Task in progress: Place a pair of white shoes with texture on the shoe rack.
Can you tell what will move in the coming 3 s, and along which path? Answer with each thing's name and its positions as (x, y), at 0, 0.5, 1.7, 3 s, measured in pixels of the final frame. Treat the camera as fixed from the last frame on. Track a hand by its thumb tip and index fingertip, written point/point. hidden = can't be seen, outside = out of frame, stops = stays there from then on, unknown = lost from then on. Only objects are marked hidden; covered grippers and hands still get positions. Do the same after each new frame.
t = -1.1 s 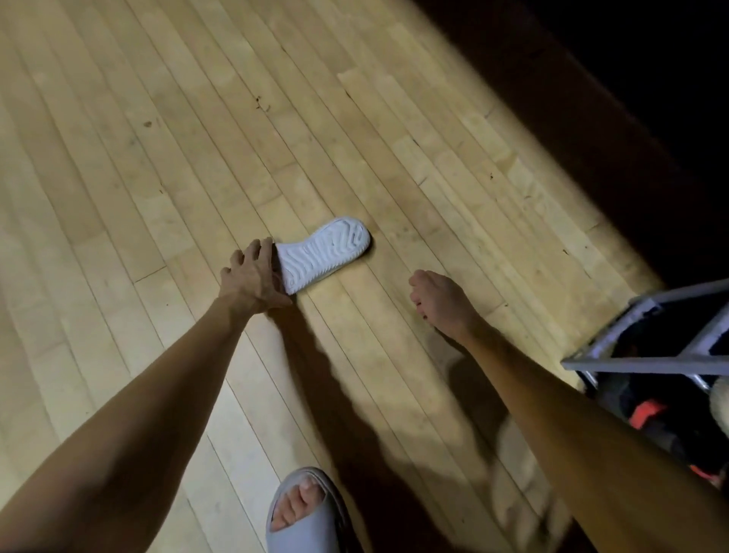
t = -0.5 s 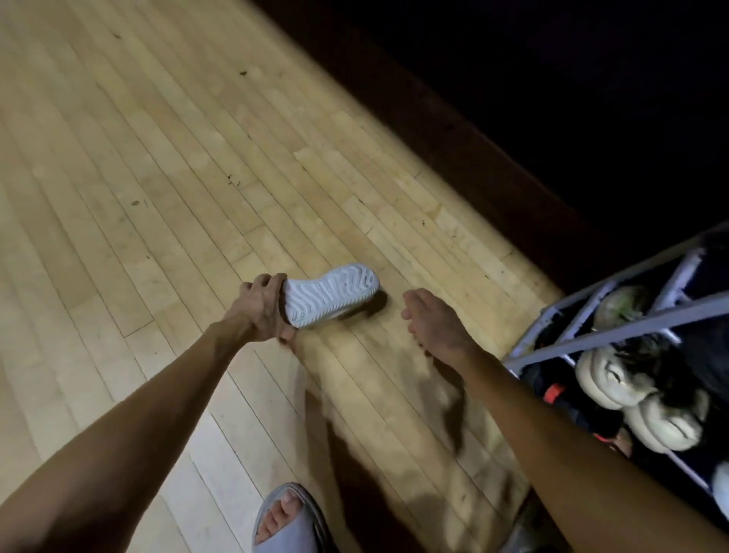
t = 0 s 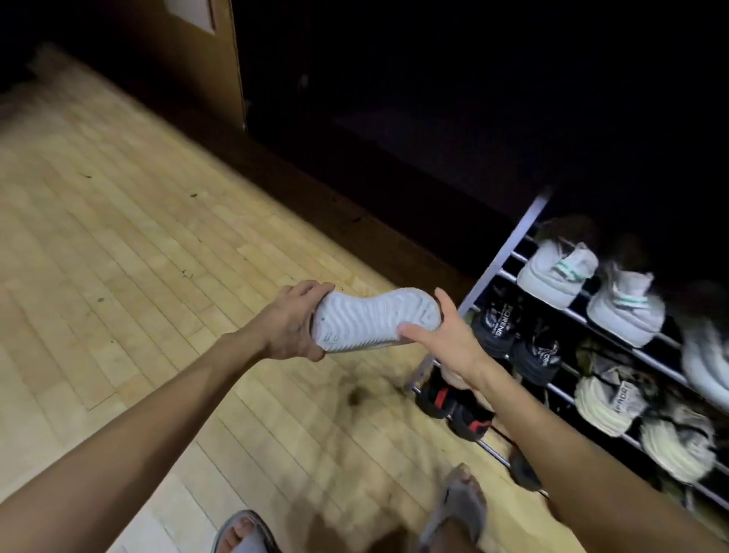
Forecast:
white textured sneaker: (371, 319) (592, 349) outside outside
left hand: (326, 358)/(331, 285) (489, 405)/(516, 255) outside outside
right hand: (395, 319)/(434, 289) outside/(676, 338) outside outside

